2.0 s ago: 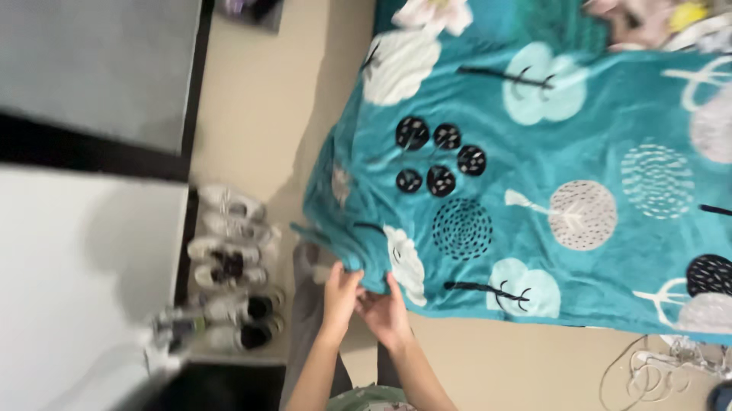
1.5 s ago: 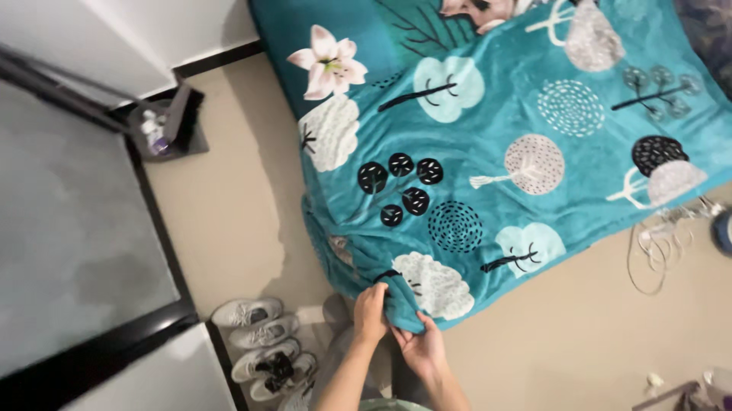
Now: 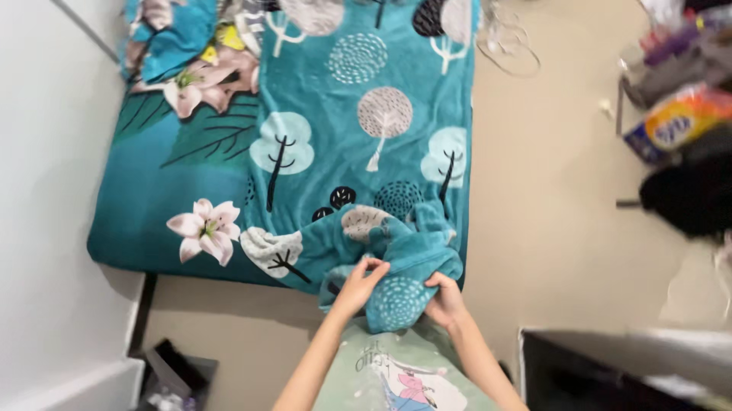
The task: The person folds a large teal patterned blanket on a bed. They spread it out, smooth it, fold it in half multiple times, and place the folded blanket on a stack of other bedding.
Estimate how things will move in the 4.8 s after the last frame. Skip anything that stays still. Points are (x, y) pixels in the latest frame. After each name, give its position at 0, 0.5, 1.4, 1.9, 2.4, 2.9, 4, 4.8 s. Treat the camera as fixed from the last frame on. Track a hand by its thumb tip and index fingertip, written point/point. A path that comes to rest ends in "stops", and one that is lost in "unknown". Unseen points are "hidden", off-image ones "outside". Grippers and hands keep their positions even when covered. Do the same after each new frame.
teal tree-patterned blanket: (366, 154) (375, 143) (382, 124) (387, 120) (381, 117) (380, 128) (369, 132) (344, 156)
left hand: (391, 274)/(385, 268) (392, 287)/(387, 274) (385, 263)/(393, 240) (411, 247)/(411, 251) (423, 258)/(426, 259) (395, 272)/(413, 246) (434, 304)/(437, 298) (291, 262)/(294, 250)
right hand: (429, 282)/(409, 265) (437, 278)/(452, 265) (470, 315)/(462, 299) (482, 339)/(472, 321) (428, 299)/(424, 283) (450, 306)/(445, 300) (462, 323)/(456, 308) (469, 349)/(463, 331)

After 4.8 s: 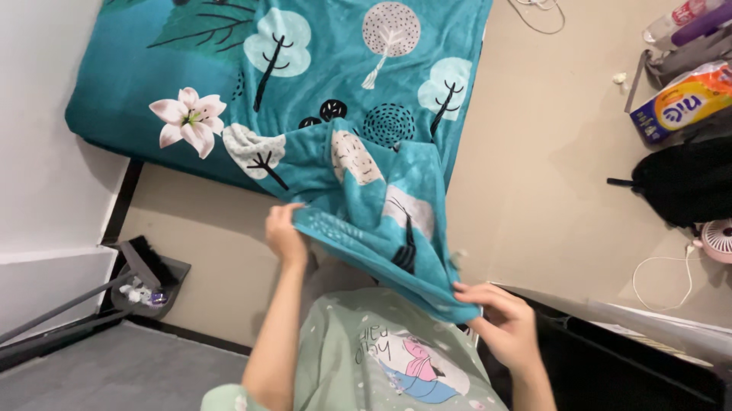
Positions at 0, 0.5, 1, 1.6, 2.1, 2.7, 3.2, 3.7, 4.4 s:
teal tree-patterned blanket: (357, 114) (366, 151) (371, 184) (363, 191) (373, 190) (354, 174) (368, 107) (424, 96) outside
left hand: (295, 221)/(299, 209) (185, 251)/(193, 248) (170, 306)/(182, 300) (180, 327)/(183, 314) (175, 323)/(180, 302) (145, 286)/(164, 275) (190, 162)/(176, 148) (322, 123)/(303, 107) outside
right hand: (467, 317)/(463, 299) (614, 344)/(616, 334) (509, 387)/(507, 380) (529, 377)/(531, 369) (573, 374)/(577, 363) (581, 329)/(586, 320) (570, 196)/(574, 195) (554, 168)/(542, 160) (553, 7)/outside

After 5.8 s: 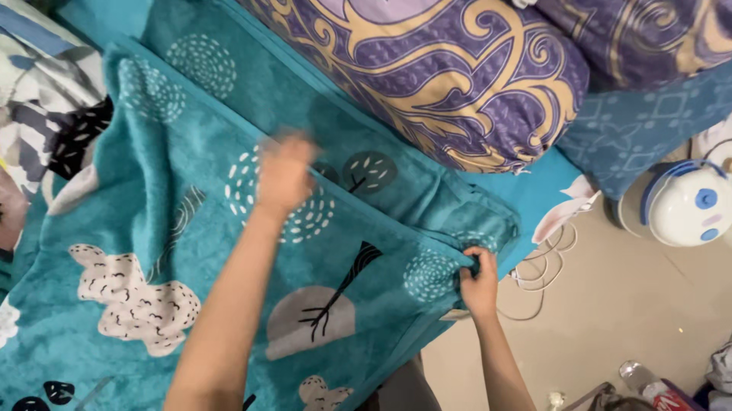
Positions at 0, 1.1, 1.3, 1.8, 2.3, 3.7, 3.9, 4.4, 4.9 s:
teal tree-patterned blanket: (229, 251) (274, 245) (285, 239) (272, 243) (212, 221) (226, 207) (223, 207) (217, 251) (228, 283)
left hand: (301, 181)/(308, 152) (319, 171)/(325, 165) (327, 158)/(338, 148) (328, 154)/(330, 139) (269, 100)/(261, 62) outside (188, 8)/outside (217, 254)/(195, 243) outside
right hand: (467, 269)/(468, 256) (506, 246)/(502, 237) (508, 231)/(512, 219) (511, 237)/(514, 226) (457, 214)/(464, 209) (342, 205)/(360, 181) (343, 206)/(362, 183) (355, 203)/(372, 174) (394, 207)/(387, 184)

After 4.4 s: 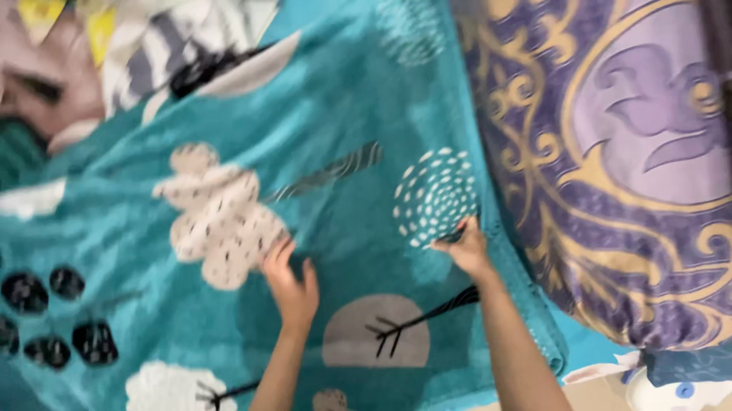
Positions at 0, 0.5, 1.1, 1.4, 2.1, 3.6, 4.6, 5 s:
teal tree-patterned blanket: (269, 234) (265, 271) (298, 306) (316, 313) (306, 316) (254, 295) (240, 262) (255, 243)
left hand: (308, 258)/(294, 241) outside outside outside outside (188, 402)/(156, 404) outside outside
right hand: (435, 244)/(463, 225) (496, 277)/(507, 258) (486, 339)/(492, 344) (504, 356)/(498, 347) (509, 368)/(505, 351) (306, 360)/(299, 335) (172, 237)/(163, 170) (189, 237)/(187, 174)

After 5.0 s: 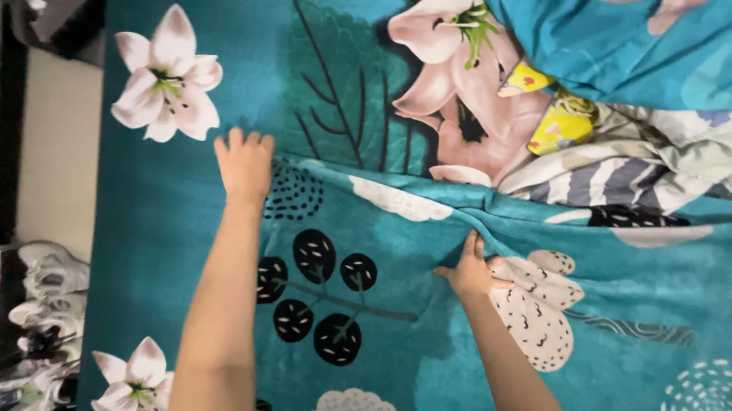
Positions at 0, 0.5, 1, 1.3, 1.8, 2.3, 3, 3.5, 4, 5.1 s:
teal tree-patterned blanket: (475, 314) (469, 318) (465, 320) (474, 315) (471, 315) (468, 306) (447, 304) (447, 304) (461, 331) outside
left hand: (268, 158)/(268, 149) (418, 297)/(393, 239) (460, 197)/(447, 193) (459, 204)/(454, 190) (439, 182)/(423, 188) (416, 150)/(414, 143) (369, 196)/(339, 174) outside outside outside
right hand: (433, 276)/(478, 228) (436, 268)/(483, 220) (584, 244)/(579, 232) (632, 223)/(637, 216) (709, 191)/(714, 176) outside (659, 242)/(695, 222) outside outside outside

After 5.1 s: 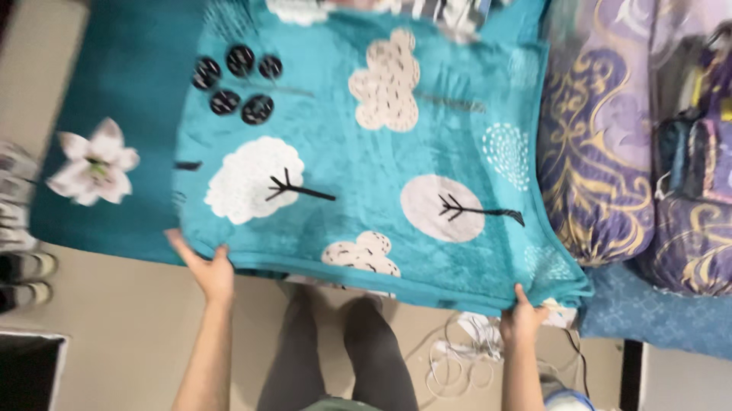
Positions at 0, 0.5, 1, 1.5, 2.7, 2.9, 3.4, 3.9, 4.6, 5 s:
teal tree-patterned blanket: (360, 154) (370, 161) (372, 165) (374, 132) (398, 100) (398, 100) (371, 138) (369, 134) (357, 115) (368, 120)
left hand: (222, 246)/(173, 234) (194, 265)/(144, 250) (213, 159)/(148, 150) (273, 43)/(228, 26) (248, 41)/outside (211, 54)/(182, 9) (180, 47)/(185, 71) (179, 142)/(157, 137) (130, 149)/(134, 152) (144, 130)/(140, 138)
right hand: (516, 286)/(535, 277) (553, 319)/(578, 303) (599, 256)/(649, 257) (556, 95)/(562, 94) (470, 104)/(487, 77) (381, 158)/(391, 130) (287, 178)/(292, 147) (241, 160)/(240, 137) (227, 127)/(230, 123) (226, 152)/(228, 148)

